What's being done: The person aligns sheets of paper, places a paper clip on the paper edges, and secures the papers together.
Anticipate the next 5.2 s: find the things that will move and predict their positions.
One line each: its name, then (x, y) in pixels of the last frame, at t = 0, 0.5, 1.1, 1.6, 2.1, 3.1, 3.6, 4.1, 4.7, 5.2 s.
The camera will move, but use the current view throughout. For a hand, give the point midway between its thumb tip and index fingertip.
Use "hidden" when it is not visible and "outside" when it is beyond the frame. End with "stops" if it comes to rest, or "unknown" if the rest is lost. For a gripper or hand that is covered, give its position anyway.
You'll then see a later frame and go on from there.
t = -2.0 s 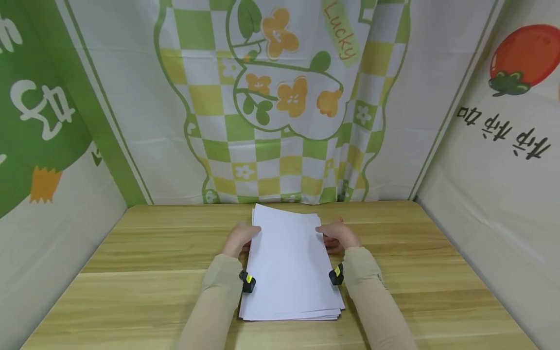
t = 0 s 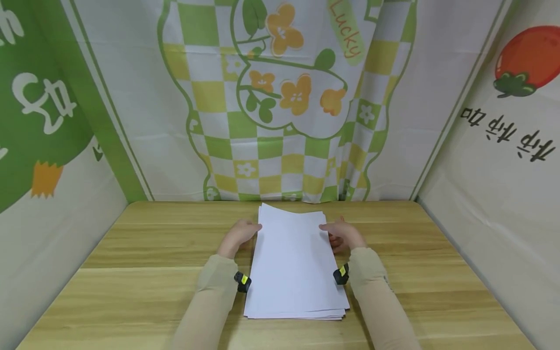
stack of white paper sheets: (294, 262) (293, 262) (294, 262) (293, 262) (294, 262) (292, 261) (291, 257) (290, 251) (288, 243) (288, 236)
left hand: (251, 226) (251, 226) (254, 230) (254, 231) (253, 236) (252, 236) (249, 232) (249, 228) (247, 218) (246, 212)
right hand: (316, 229) (318, 224) (316, 232) (316, 235) (315, 235) (315, 234) (315, 230) (315, 227) (315, 218) (317, 211)

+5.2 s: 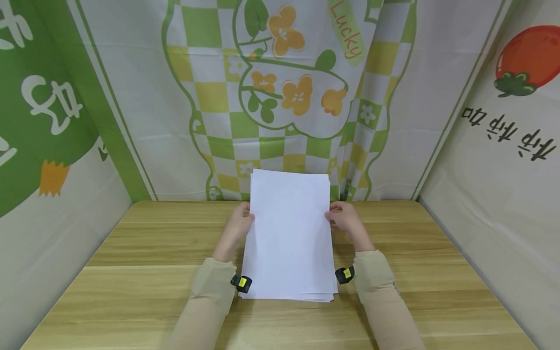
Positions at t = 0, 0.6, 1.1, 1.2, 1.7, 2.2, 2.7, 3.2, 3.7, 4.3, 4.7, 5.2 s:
stack of white paper sheets: (290, 235) (290, 228) (290, 223) (290, 222) (291, 217) (290, 212) (292, 208) stops
left hand: (248, 211) (247, 206) (247, 201) (247, 201) (248, 198) (247, 195) stops
right hand: (318, 211) (319, 204) (321, 199) (321, 198) (323, 195) (323, 192) (325, 190) (326, 189) (326, 188) (325, 189) stops

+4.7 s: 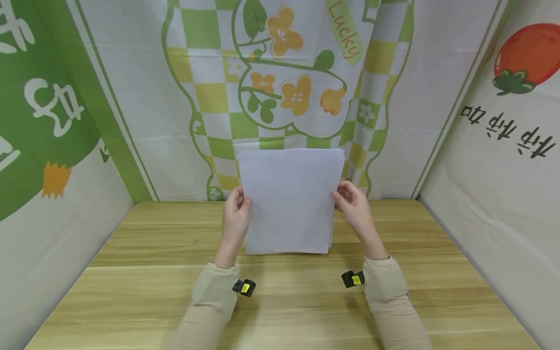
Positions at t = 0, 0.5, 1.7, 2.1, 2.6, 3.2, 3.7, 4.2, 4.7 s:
right hand: (323, 190) (323, 191) (316, 197) (314, 201) (313, 202) (313, 202) (313, 204) (314, 199) (315, 199)

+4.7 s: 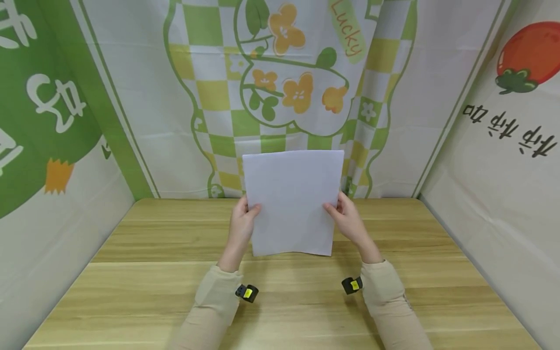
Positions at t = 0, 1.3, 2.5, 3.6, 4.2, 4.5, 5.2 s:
right hand: (316, 197) (322, 202) (319, 200) (324, 198) (324, 202) (319, 205) (317, 211)

